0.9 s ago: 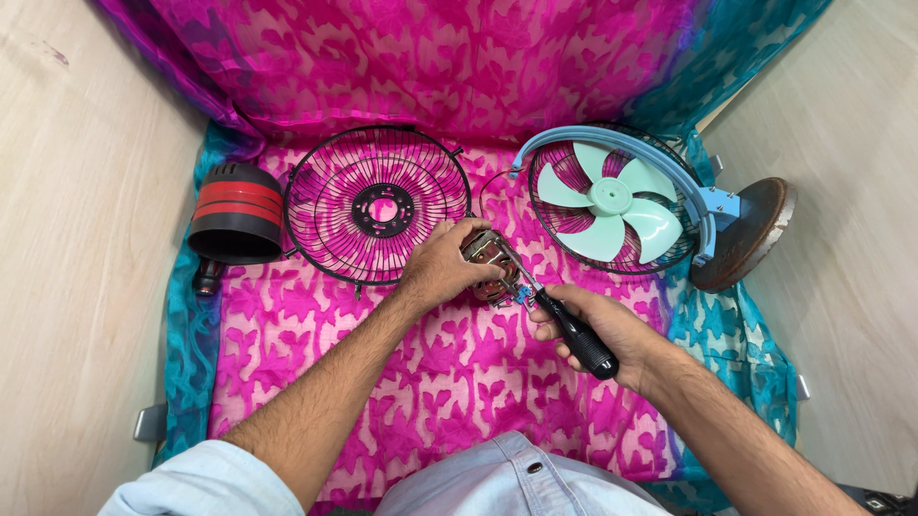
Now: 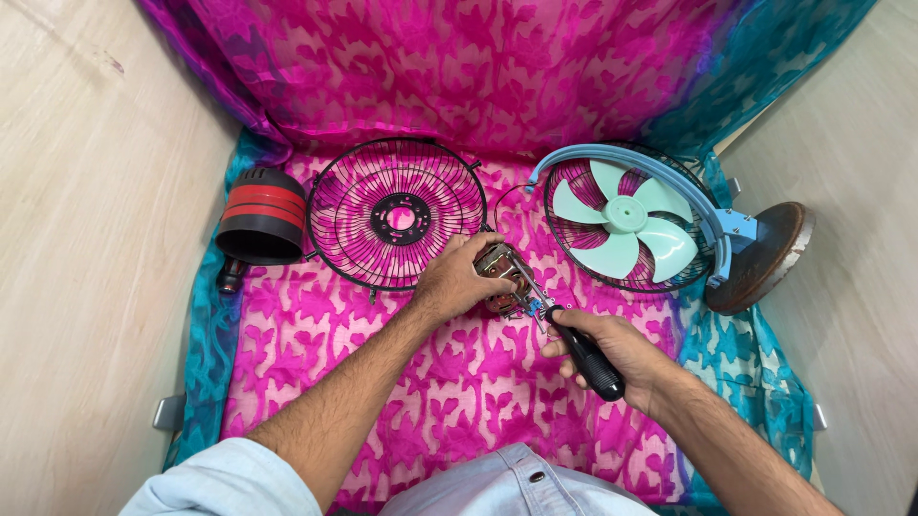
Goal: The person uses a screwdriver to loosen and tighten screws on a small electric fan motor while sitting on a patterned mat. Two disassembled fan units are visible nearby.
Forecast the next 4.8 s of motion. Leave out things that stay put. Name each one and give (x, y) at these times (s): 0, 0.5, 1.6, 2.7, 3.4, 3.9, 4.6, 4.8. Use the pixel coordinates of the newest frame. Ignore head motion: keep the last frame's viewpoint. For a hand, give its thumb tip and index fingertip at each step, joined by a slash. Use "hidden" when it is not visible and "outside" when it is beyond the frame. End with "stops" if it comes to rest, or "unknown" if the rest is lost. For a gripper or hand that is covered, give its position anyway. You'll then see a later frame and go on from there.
right hand: (561, 313)/(552, 334) (564, 312)/(553, 333) (555, 314)/(550, 339) (547, 328)/(556, 350) (564, 310)/(552, 339) (564, 313)/(553, 339) (557, 322)/(555, 341) (562, 315)/(555, 340)

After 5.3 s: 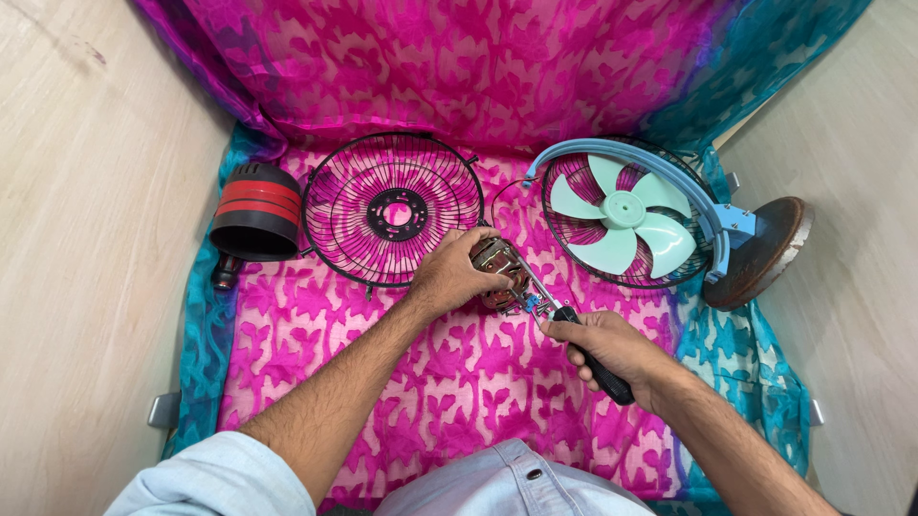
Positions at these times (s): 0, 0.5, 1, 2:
black-handled screwdriver: (577, 330) (552, 272) stops
left hand: (507, 290)/(490, 235) (515, 305)/(507, 245) stops
right hand: (543, 327)/(570, 349) (524, 275)/(534, 288) (518, 277)/(524, 287) (523, 272)/(528, 284)

